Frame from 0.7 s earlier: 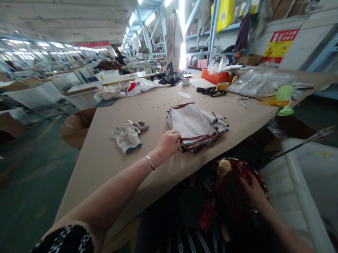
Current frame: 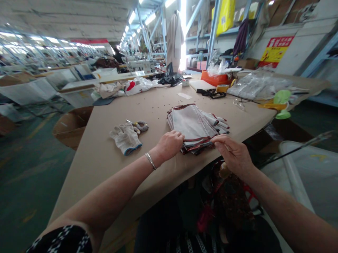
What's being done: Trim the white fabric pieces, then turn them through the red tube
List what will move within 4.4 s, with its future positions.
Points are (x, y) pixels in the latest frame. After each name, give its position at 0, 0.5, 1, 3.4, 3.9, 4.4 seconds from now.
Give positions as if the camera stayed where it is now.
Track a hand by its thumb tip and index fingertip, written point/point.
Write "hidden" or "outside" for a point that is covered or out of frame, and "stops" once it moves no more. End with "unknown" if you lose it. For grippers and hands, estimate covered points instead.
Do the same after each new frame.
white and red patterned fabric sleeve: (190, 123) (187, 122) (189, 123) (215, 174) (229, 157) (247, 186)
left hand: (181, 142)/(181, 142) (178, 140)/(179, 141) (177, 138)/(179, 139) (216, 189)/(206, 166) (217, 159)/(215, 157) (188, 146)/(192, 144)
right hand: (216, 143)/(211, 144) (197, 137)/(195, 140) (209, 128)/(204, 124) (215, 179)/(211, 180) (236, 163)/(227, 156) (252, 177)/(250, 178)

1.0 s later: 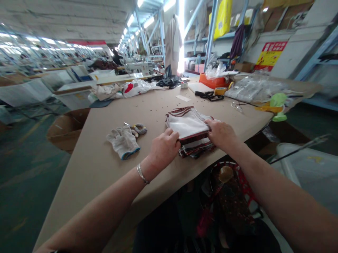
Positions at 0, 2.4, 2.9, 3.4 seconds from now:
white and red patterned fabric sleeve: (189, 126) (214, 177) (229, 161) (247, 189)
left hand: (177, 141)/(178, 142) (216, 194)/(206, 169) (217, 164)/(215, 162) (187, 150)/(191, 148)
right hand: (209, 131)/(203, 127) (215, 183)/(210, 184) (236, 168)/(227, 160) (252, 180)/(250, 181)

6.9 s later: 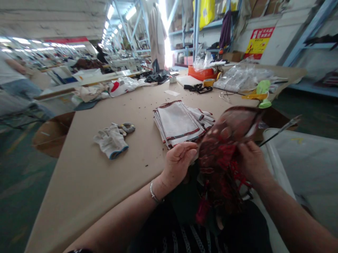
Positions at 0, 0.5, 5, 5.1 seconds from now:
white and red patterned fabric sleeve: (224, 148) (227, 186) (222, 189) hidden
left hand: (191, 148)/(193, 147) (168, 139)/(173, 137) (179, 145)/(182, 143) (179, 148)/(183, 147)
right hand: (233, 151)/(229, 144) (229, 174)/(230, 171) unknown

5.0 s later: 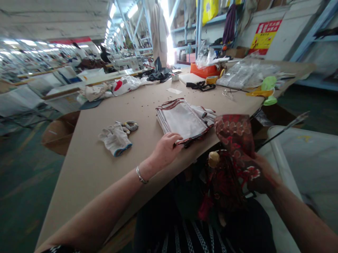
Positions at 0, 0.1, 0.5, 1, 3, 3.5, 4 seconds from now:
white and red patterned fabric sleeve: (182, 120) (182, 120) (182, 120) (179, 121) (209, 166) (216, 148) (234, 177)
left hand: (182, 143)/(185, 140) (182, 146)/(186, 144) (181, 142)/(183, 145) (173, 140)/(176, 142) (197, 161)/(197, 164) (198, 156)/(200, 154) (182, 140)/(183, 142)

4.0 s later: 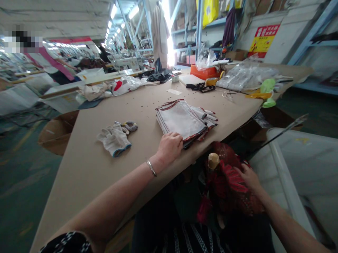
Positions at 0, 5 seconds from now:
white and red patterned fabric sleeve: (233, 179) (229, 184)
white and red patterned fabric sleeve: (181, 120) (253, 172)
left hand: (182, 141)/(182, 144) (174, 144)/(177, 141)
right hand: (234, 166)/(237, 167) (248, 156)/(246, 159)

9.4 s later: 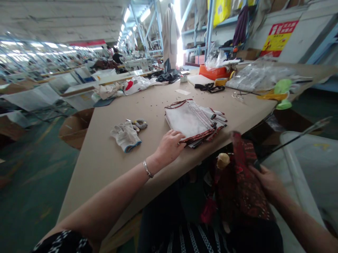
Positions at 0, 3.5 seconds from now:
white and red patterned fabric sleeve: (248, 181) (237, 196)
white and red patterned fabric sleeve: (187, 121) (217, 170)
left hand: (184, 143)/(186, 141) (204, 165)/(203, 170)

